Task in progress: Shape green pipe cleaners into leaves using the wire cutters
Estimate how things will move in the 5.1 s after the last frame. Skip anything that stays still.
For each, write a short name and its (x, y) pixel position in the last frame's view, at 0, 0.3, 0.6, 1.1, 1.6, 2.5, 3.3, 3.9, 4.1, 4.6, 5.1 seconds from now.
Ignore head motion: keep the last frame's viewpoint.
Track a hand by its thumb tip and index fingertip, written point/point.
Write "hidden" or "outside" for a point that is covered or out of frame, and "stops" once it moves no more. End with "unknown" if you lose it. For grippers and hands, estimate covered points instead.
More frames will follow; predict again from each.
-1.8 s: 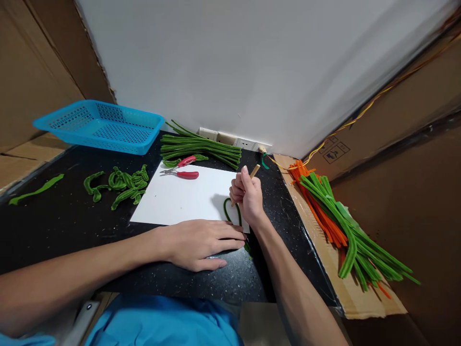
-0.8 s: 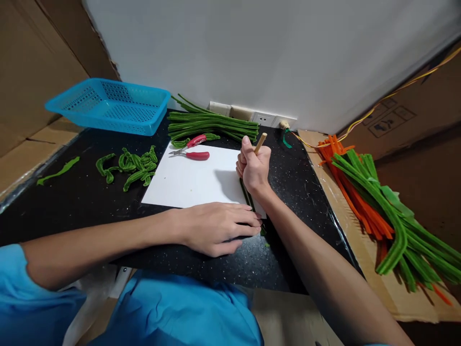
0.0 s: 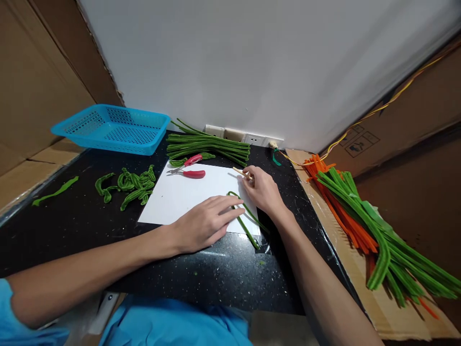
folded green pipe cleaner: (243, 221) (236, 221) (219, 213) (219, 206) (209, 173) (217, 191) (214, 183) (215, 185) (216, 185) (217, 183) (216, 198)
wooden stick: (243, 175) (232, 180) (231, 182) (227, 183) stops
left hand: (227, 224)/(247, 216) (227, 218)/(234, 213) (220, 207)/(221, 206) (212, 202)/(218, 200) (217, 183)/(214, 181) (215, 179)/(217, 186) (213, 187)/(218, 187) (213, 188)/(220, 188) (213, 187)/(219, 191) (215, 186)/(217, 195) (219, 183)/(218, 195)
right hand: (245, 179)/(241, 176) (240, 182)/(233, 181) (236, 183)/(230, 183) (234, 183)/(228, 184) (242, 167)/(231, 174) (230, 174)/(228, 171) (229, 171)/(226, 176) (227, 174)/(224, 176) (227, 174)/(224, 177) (233, 169)/(231, 173) (232, 171)/(231, 171)

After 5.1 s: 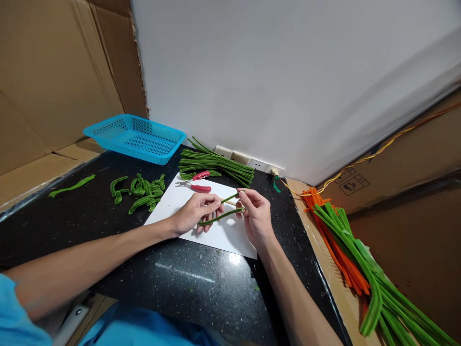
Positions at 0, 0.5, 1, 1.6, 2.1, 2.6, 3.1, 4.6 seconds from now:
folded green pipe cleaner: (220, 215) (221, 208) (219, 209) (222, 206) (221, 209) (221, 209) (220, 209) (231, 202)
left hand: (226, 202)/(222, 213) (221, 198)/(217, 207) (220, 199)/(214, 206) (224, 204)/(228, 209) (223, 205)/(230, 205) (222, 204)/(228, 204) (223, 206)/(227, 208) (222, 201)/(211, 218)
right hand: (239, 193)/(237, 192) (243, 191)/(237, 189) (240, 191)/(236, 194) (240, 191)/(238, 195) (240, 191)/(235, 193) (238, 191)/(231, 195) (238, 191)/(233, 195) (251, 188)/(247, 190)

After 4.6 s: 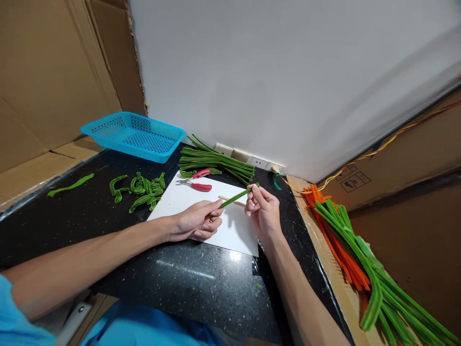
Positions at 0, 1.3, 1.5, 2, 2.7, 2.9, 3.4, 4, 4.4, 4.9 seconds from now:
folded green pipe cleaner: (232, 200) (233, 192) (230, 192) (228, 193) (229, 189) (230, 189) (234, 194) (233, 193) (233, 195) (233, 191)
left hand: (223, 199)/(212, 216) (218, 189)/(211, 202) (218, 185)/(210, 202) (217, 182)/(205, 201) (215, 182)/(205, 198) (215, 183)/(205, 198) (220, 188)/(215, 206) (221, 189)/(212, 211) (220, 190)/(210, 211) (217, 187)/(210, 203)
right hand: (253, 185)/(248, 188) (258, 184)/(251, 187) (257, 185)/(251, 187) (258, 186)/(251, 188) (259, 186)/(250, 186) (261, 186)/(252, 186) (262, 186)/(254, 185) stops

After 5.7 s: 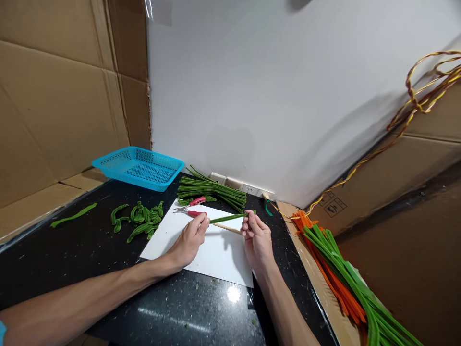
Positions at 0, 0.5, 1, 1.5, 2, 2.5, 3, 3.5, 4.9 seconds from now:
folded green pipe cleaner: (225, 218) (225, 220) (227, 224) (229, 224) (229, 223) (231, 226) (232, 228) (229, 226) (232, 228)
left hand: (212, 217)/(204, 230) (213, 219)/(203, 230) (219, 222)/(207, 236) (221, 230)/(215, 238) (222, 230)/(216, 242) (224, 233)/(223, 241) (224, 234)/(220, 245) (223, 232)/(220, 243) (218, 239)/(214, 249)
right hand: (249, 213)/(245, 212) (250, 211)/(245, 213) (243, 213)/(239, 225) (235, 216)/(233, 234) (231, 218)/(229, 223) (244, 212)/(238, 217) (236, 218)/(233, 218) (239, 214)/(235, 218) (247, 211)/(247, 215)

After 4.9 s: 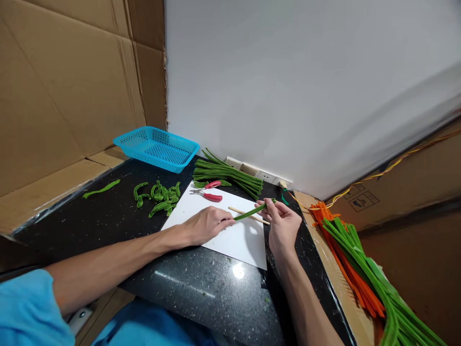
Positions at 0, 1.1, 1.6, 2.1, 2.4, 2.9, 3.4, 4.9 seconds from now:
folded green pipe cleaner: (249, 213) (242, 212) (249, 219) (247, 215) (245, 211) (240, 219) (237, 217) (226, 203)
red-handled wire cutters: (206, 191) (206, 191) (206, 191) (205, 190) (205, 193) (213, 204) (230, 204) (254, 219)
left hand: (234, 222)/(230, 232) (237, 223)/(242, 210) (235, 236)/(247, 239) (234, 232)/(245, 233) (235, 229)/(244, 229) (230, 231)/(250, 221) (232, 231)/(246, 226) (230, 209)/(232, 206)
right hand: (266, 198)/(265, 202) (255, 199)/(248, 200) (217, 187)/(210, 185) (201, 200)/(207, 185) (203, 199)/(205, 189) (210, 207)/(209, 202) (233, 205)/(232, 199) (251, 214)/(261, 198)

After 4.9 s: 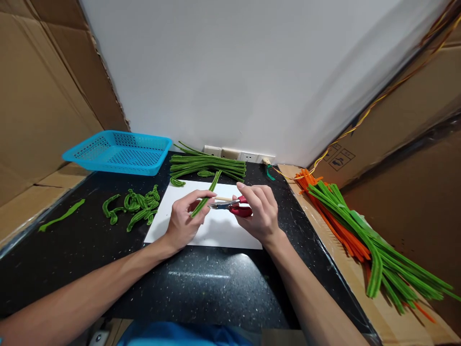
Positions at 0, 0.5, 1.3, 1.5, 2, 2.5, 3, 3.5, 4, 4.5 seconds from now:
folded green pipe cleaner: (207, 196) (207, 181) (192, 180) (188, 178) (186, 182) (192, 185) (185, 187) (191, 192) (224, 182) (217, 215)
red-handled wire cutters: (236, 206) (237, 203) (230, 206) (229, 205) (233, 197) (229, 203) (227, 201) (227, 201) (256, 188) (254, 199)
left hand: (212, 201)/(215, 198) (216, 205)/(218, 187) (203, 185)/(181, 167) (204, 185)/(190, 170) (200, 181)/(189, 174) (202, 182)/(194, 181) (200, 182)/(192, 187) (206, 190)/(202, 193) (199, 201)/(213, 201) (204, 194)/(219, 197)
right hand: (234, 200)/(238, 183) (236, 203)/(231, 187) (231, 210)/(226, 200) (230, 208)/(227, 199) (232, 204)/(229, 194) (226, 205)/(223, 193) (227, 206)/(223, 193) (223, 205)/(222, 202) (249, 187)/(250, 185) (249, 193)/(245, 193)

